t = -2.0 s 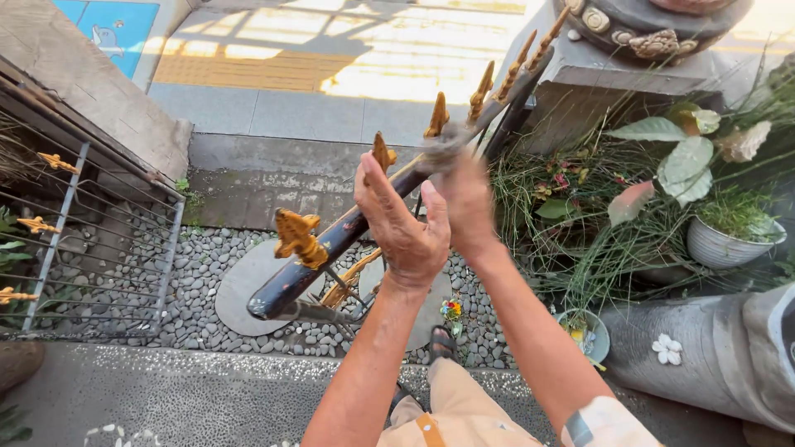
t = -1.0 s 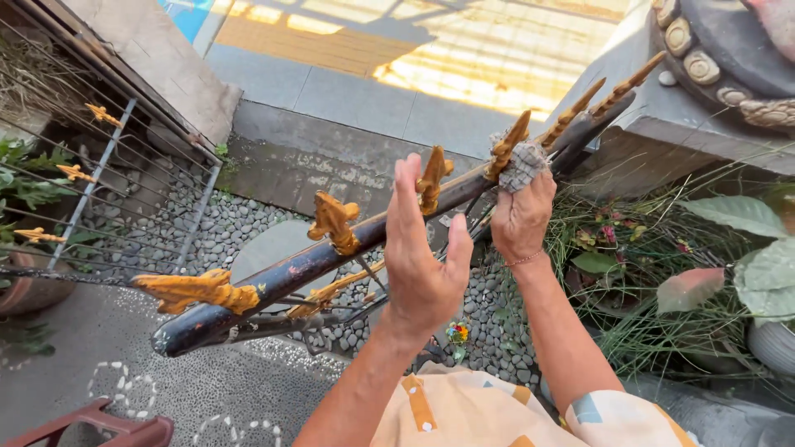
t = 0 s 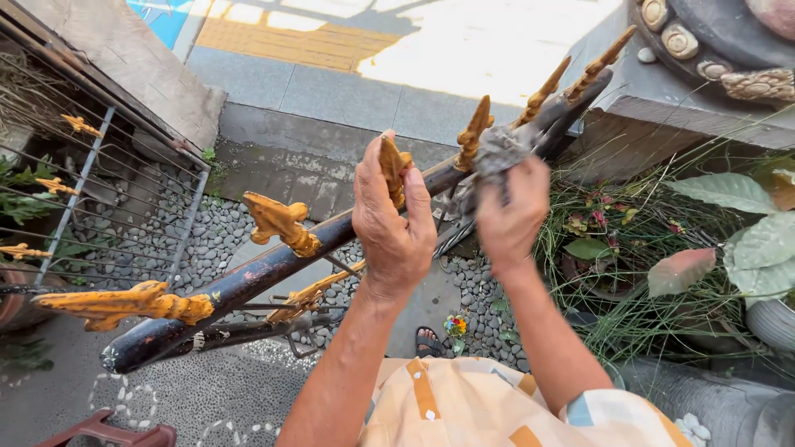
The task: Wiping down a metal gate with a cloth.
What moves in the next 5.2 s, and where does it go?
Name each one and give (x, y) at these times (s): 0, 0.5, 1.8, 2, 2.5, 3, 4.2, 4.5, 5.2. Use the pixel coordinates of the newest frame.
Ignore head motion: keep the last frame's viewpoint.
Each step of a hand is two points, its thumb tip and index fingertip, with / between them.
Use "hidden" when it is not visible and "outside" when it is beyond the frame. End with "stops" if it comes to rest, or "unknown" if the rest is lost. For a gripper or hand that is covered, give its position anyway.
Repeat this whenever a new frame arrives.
grey checked cloth: (499, 154) (460, 181) (563, 92) (556, 112) (605, 99) (516, 198) (459, 257) (438, 255) (408, 282)
black metal gate leaf with gold spikes: (397, 230) (403, 230) (420, 212) (418, 211) (412, 223) (431, 267) stops
left hand: (413, 172)/(384, 134) (422, 173)/(377, 127) (546, 189)/(560, 124) (539, 197)/(556, 135) (531, 208)/(532, 155) (476, 260)/(484, 238) (419, 310)/(421, 287) (425, 324)/(429, 308) (379, 361)/(366, 341)
right hand: (488, 183)/(491, 159) (468, 191)/(463, 174) (552, 124)/(559, 101) (554, 144)/(557, 126) (593, 124)/(597, 102) (490, 220)/(506, 194) (428, 267)/(428, 254) (427, 269)/(438, 272) (392, 296)/(399, 293)

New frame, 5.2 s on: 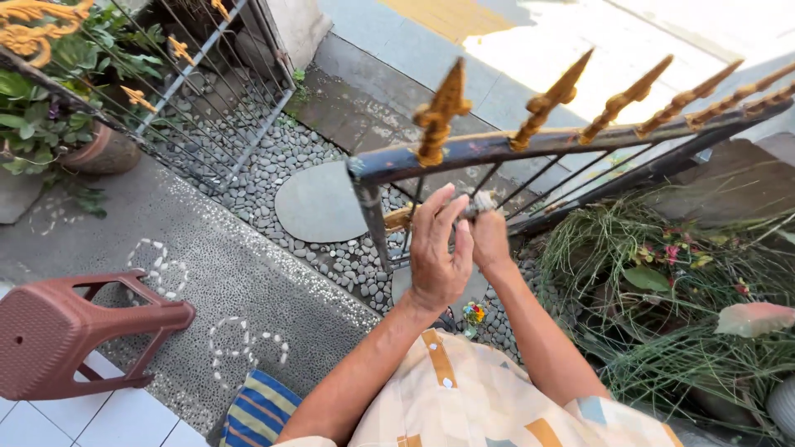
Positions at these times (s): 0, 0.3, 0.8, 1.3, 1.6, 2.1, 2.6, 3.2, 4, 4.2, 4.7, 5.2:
grey checked cloth: (479, 202) (467, 197) (499, 205) (478, 207) (472, 173) (477, 180) (500, 181) (499, 199) (437, 207) (450, 214) (485, 235) (432, 185)
black metal gate leaf with gold spikes: (528, 180) (540, 175) (560, 168) (571, 187) (589, 184) (596, 187) (603, 189) (585, 186) (590, 168) (589, 165) (592, 170) (592, 172)
left hand: (462, 224)/(461, 198) (444, 224)/(441, 200) (410, 204)/(400, 160) (417, 167)/(467, 146) (418, 178)/(468, 155) (402, 161)/(470, 141) (445, 148)/(496, 137) (520, 199)/(501, 162) (495, 218)/(472, 180) (499, 216)/(475, 175) (500, 213)/(460, 162) (524, 205)/(475, 136)
right hand: (460, 210)/(466, 211) (441, 212)/(438, 198) (472, 199)/(477, 181) (464, 233)/(474, 199) (434, 190)/(450, 163) (449, 221)/(460, 189) (462, 220)/(469, 193) (467, 210)/(512, 173) (459, 229)/(470, 196) (463, 228)/(472, 194) (457, 223)/(469, 192) (511, 181)/(491, 156)

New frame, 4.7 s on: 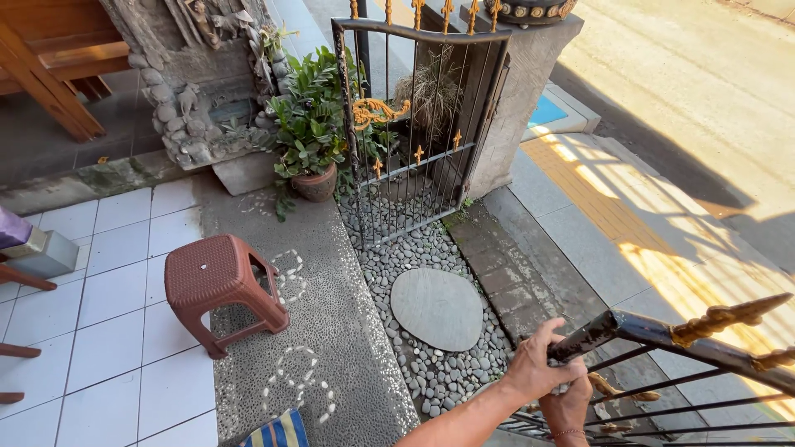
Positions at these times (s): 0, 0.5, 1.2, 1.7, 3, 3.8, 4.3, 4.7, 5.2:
grey checked cloth: (562, 387) (532, 320) (600, 347) (604, 356) (595, 354) (656, 374) (675, 365) (674, 363) (650, 378)
black metal gate leaf with gold spikes: (683, 382) (685, 379) (701, 390) (704, 385) (699, 390) (686, 379) (687, 390) (689, 389) (695, 389)
left hand: (589, 369)/(564, 314) (619, 366)/(592, 296) (597, 305)/(617, 309) (593, 300)/(617, 306) (584, 297)/(603, 324) (620, 328)/(612, 325) (642, 332)/(637, 319) (649, 335)/(645, 326) (638, 324)/(635, 321)
right hand: (539, 364)/(560, 343) (606, 350)/(592, 322) (601, 323)/(637, 306) (587, 340)/(606, 318) (590, 329)/(610, 315) (662, 344)/(700, 336) (665, 338)/(694, 334) (669, 338)/(695, 332) (632, 350)/(668, 347)

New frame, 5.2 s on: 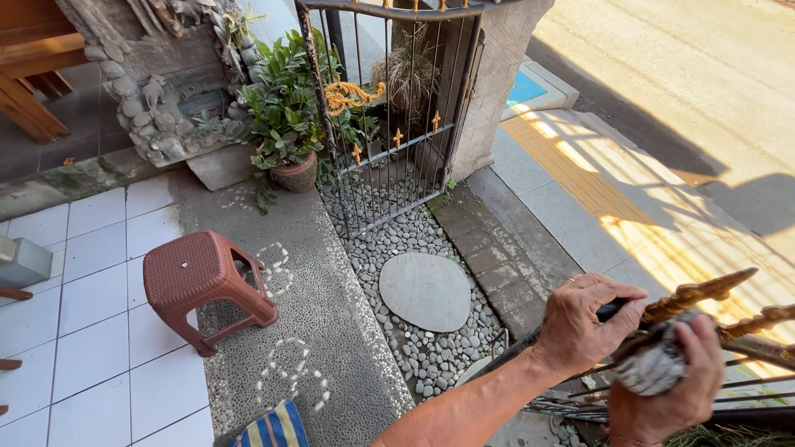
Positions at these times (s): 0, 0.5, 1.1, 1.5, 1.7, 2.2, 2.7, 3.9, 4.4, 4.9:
grey checked cloth: (655, 360) (585, 378) (584, 342) (580, 331) (603, 345) (660, 356) (631, 355) (515, 342) (501, 346) (510, 347)
black metal gate leaf with gold spikes: (702, 370) (703, 366) (695, 375) (692, 368) (695, 368) (689, 359) (723, 356) (668, 346) (645, 343) (644, 343)
left hand: (641, 306)/(638, 302) (621, 297)/(633, 303) (567, 282)/(604, 272) (567, 282)/(601, 268) (591, 294)/(606, 269) (631, 317)/(606, 292) (595, 303)/(592, 297) (513, 294)/(539, 297) (502, 307)/(515, 291) (509, 299)/(529, 289)
right hand: (635, 332)/(672, 328) (579, 346)/(613, 327) (578, 311)/(603, 295) (575, 301)/(597, 290) (585, 342)/(614, 331) (657, 322)/(696, 315) (633, 325)/(682, 315) (496, 337)/(547, 320) (492, 335)/(520, 317) (521, 335)/(541, 313)

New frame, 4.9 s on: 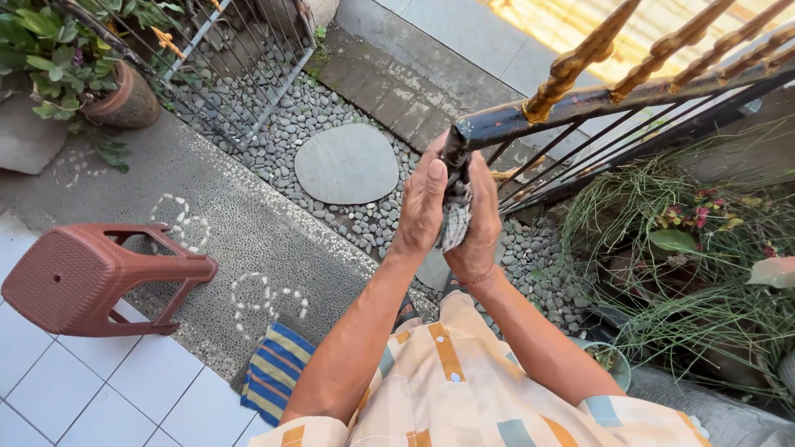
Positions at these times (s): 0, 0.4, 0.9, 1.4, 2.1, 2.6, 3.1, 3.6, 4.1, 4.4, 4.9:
grey checked cloth: (456, 211) (473, 194) (486, 180) (494, 182) (526, 182) (548, 171) (571, 181) (546, 186) (532, 192) (510, 147) (497, 186)
black metal gate leaf with gold spikes: (596, 143) (589, 139) (602, 130) (612, 137) (622, 138) (632, 137) (650, 153) (651, 159) (646, 159) (652, 155) (639, 148)
left hand: (434, 165)/(453, 134) (429, 180)/(449, 168) (435, 184)/(444, 185) (439, 181)/(462, 184) (496, 172)/(493, 131) (544, 188)/(507, 104) (582, 216)/(514, 117) (489, 159)/(533, 154) (480, 157)/(526, 158) (463, 149)/(527, 145) (463, 156)/(513, 149)
right hand: (462, 193)/(476, 157) (472, 196)/(485, 177) (482, 167)/(500, 146) (454, 175)/(466, 167) (487, 178)/(497, 158) (536, 156)/(526, 130) (574, 166)/(561, 144) (504, 179)/(520, 126) (510, 203)/(532, 168) (491, 141)/(507, 125) (501, 172)/(495, 138)

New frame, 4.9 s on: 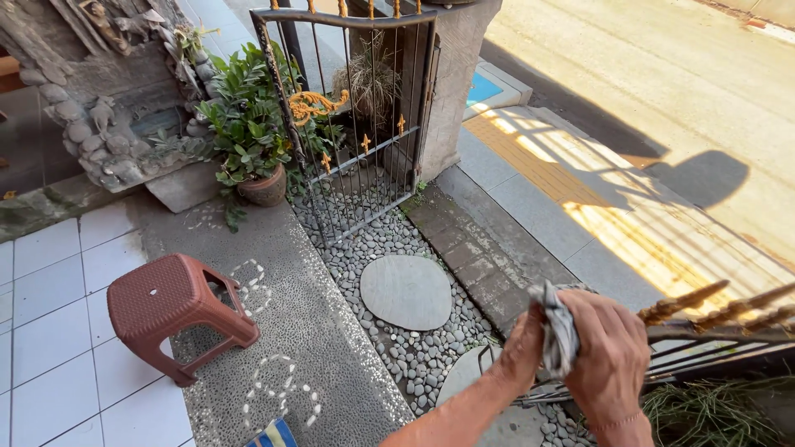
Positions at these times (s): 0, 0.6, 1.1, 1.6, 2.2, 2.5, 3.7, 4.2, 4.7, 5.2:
grey checked cloth: (555, 329) (565, 370) (537, 379) (513, 390) (593, 427) (641, 435) (636, 401) (636, 398) (636, 395) (602, 428)
black metal gate leaf with gold spikes: (677, 350) (692, 366) (710, 338) (667, 328) (739, 407) (781, 420) (791, 420) outside outside outside
left hand: (531, 302)/(571, 315) (535, 331)/(578, 346) (497, 338)/(548, 355) (523, 364)/(571, 352) (604, 393)/(621, 388) (626, 423)/(645, 429) (611, 413)/(617, 396) unknown
right hand: (561, 320)/(562, 294) (577, 361)/(571, 337) (537, 380)/(556, 375) (511, 385)/(551, 366) outside outside outside outside outside outside

